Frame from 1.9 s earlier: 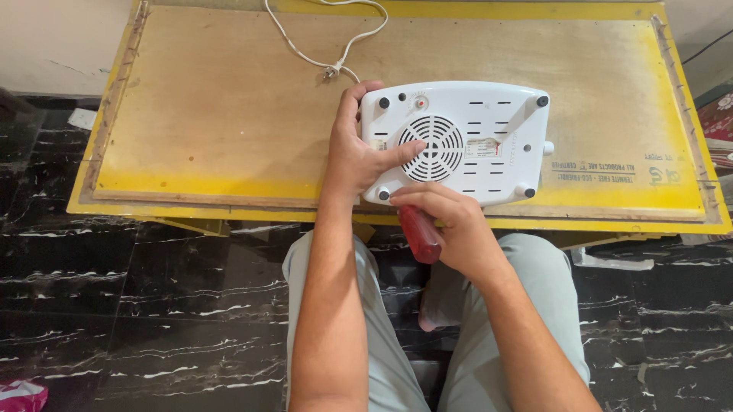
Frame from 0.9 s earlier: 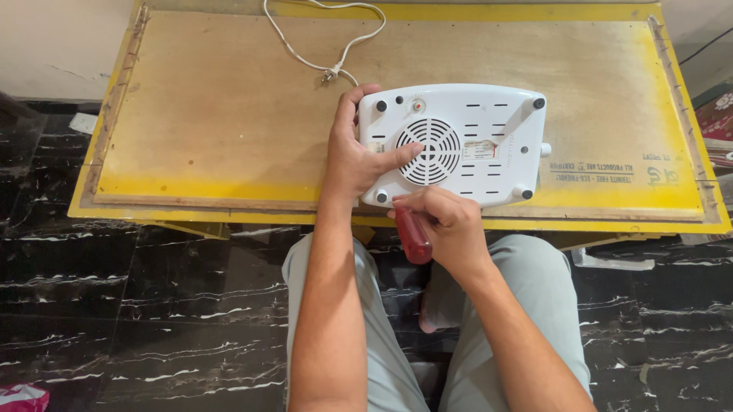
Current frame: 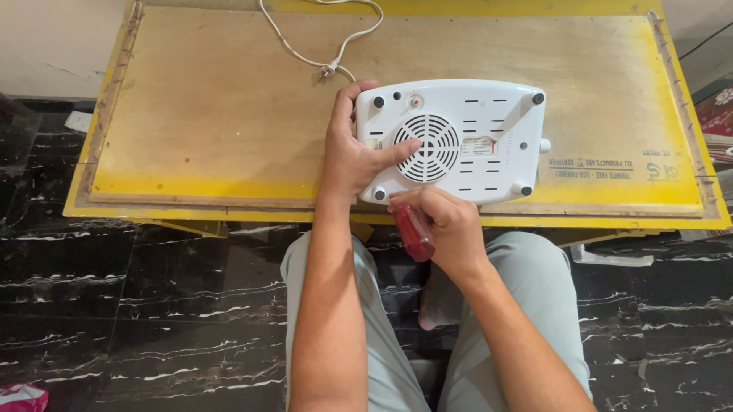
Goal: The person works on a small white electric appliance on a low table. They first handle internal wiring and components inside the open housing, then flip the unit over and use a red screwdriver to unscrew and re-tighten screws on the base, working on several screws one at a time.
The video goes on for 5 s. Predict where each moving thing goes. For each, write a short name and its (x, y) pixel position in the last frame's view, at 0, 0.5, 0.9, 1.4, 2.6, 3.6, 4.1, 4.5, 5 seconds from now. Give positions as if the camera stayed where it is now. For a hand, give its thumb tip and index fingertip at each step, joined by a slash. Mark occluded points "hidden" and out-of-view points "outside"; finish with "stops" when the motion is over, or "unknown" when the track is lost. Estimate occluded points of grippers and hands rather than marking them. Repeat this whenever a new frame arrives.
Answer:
right hand: (409, 213)/(400, 200) (402, 215)/(399, 203) (417, 227)/(395, 195) (428, 274)/(397, 255) (403, 271)/(422, 224) (403, 266)/(418, 230) (426, 253)/(421, 210) (397, 254)/(425, 225) (426, 258)/(394, 234)

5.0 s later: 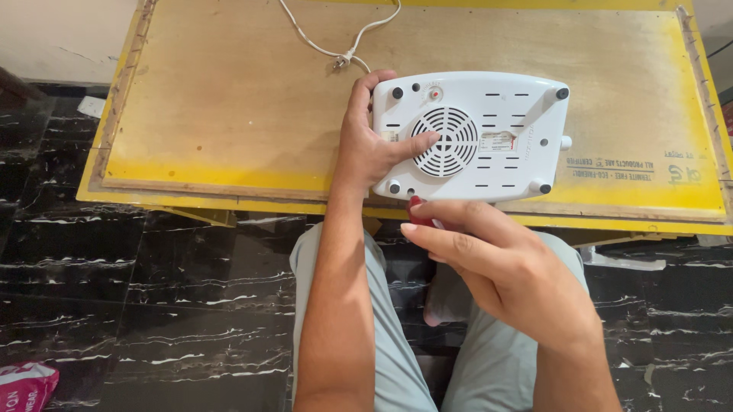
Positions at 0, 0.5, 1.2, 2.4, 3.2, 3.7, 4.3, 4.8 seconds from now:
right hand: (442, 254)/(411, 228) (434, 248)/(414, 222) (417, 256)/(427, 219) (428, 248)/(420, 218) (419, 242)/(438, 216) (428, 248)/(424, 231) (433, 240)/(411, 238) (424, 230)/(428, 222)

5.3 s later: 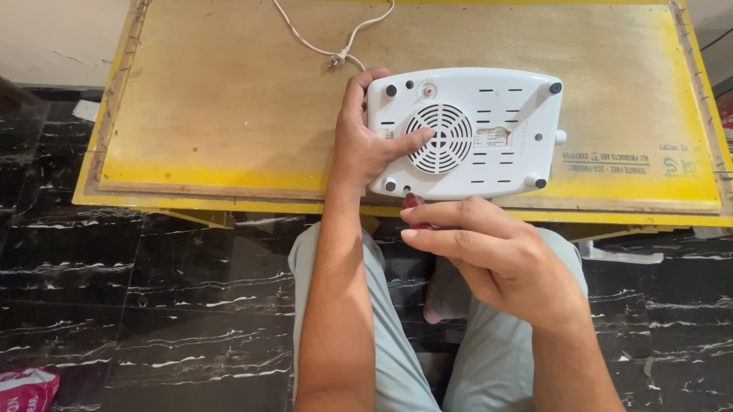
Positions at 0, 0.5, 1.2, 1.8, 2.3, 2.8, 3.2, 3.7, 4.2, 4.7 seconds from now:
red-handled screwdriver: (415, 209) (418, 213) (424, 212) (479, 169) (491, 55) (484, 58) (480, 67) (436, 70) (429, 81) (443, 84)
left hand: (430, 134)/(389, 78) (430, 132)/(389, 76) (434, 128)/(391, 72) (433, 130)/(391, 66) (432, 135)/(400, 80) stops
right hand: (443, 248)/(413, 230) (426, 243)/(418, 234) (414, 221)/(442, 215) (477, 170)/(525, 141) (498, 60)/(559, 13) (499, 71)/(548, 33) (485, 76)/(539, 40) (452, 76)/(452, 48) (433, 98)/(443, 61) (438, 96)/(467, 63)

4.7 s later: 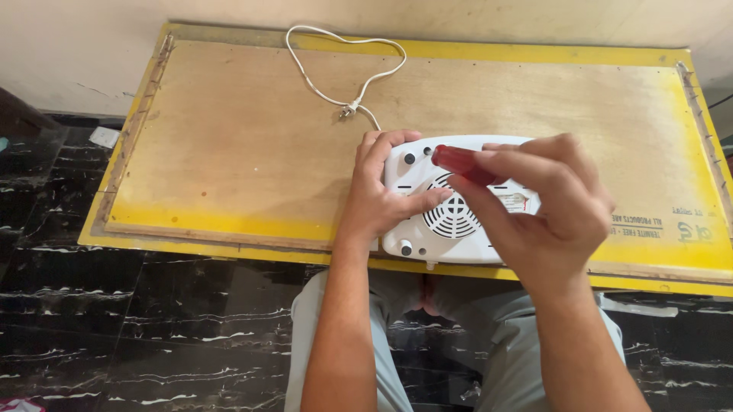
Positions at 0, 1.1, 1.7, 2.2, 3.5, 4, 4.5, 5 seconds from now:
red-handled screwdriver: (462, 162) (446, 162) (442, 162) (447, 163) (449, 160) (451, 161) (456, 157) (457, 159)
right hand: (456, 171)/(487, 148) (450, 179)/(457, 163) (457, 179)/(455, 163) (458, 180)/(468, 159) (461, 175)/(465, 168) (452, 178)/(477, 168) (445, 171)/(451, 152) (455, 172)/(472, 154)

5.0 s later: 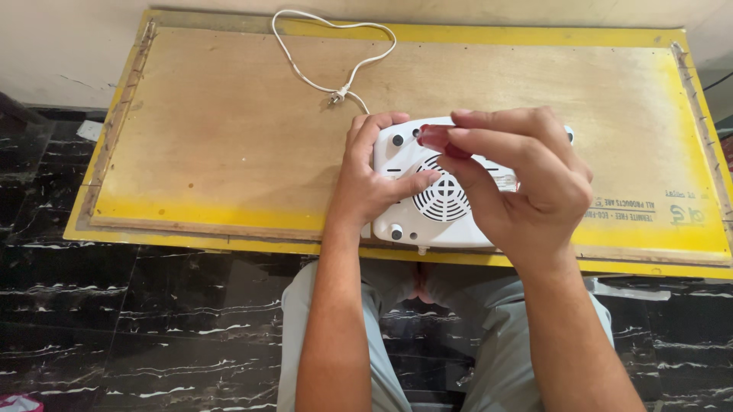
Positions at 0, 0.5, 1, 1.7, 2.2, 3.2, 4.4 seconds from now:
right hand: (440, 153)/(455, 133) (437, 158)/(453, 147) (437, 147)/(462, 137) (441, 150)/(474, 143) (438, 153)/(437, 133) (452, 151)/(444, 131) (463, 149)/(449, 138)

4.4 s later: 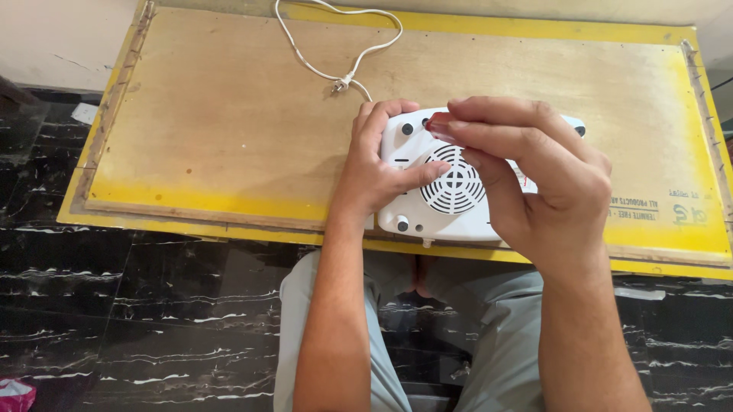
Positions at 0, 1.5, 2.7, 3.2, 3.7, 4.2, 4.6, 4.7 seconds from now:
right hand: (472, 137)/(459, 125) (469, 136)/(467, 118) (466, 138)/(466, 125) (450, 141)/(475, 114) (467, 142)/(480, 121) (475, 136)/(458, 123) (468, 141)/(465, 126) (463, 143)/(468, 124)

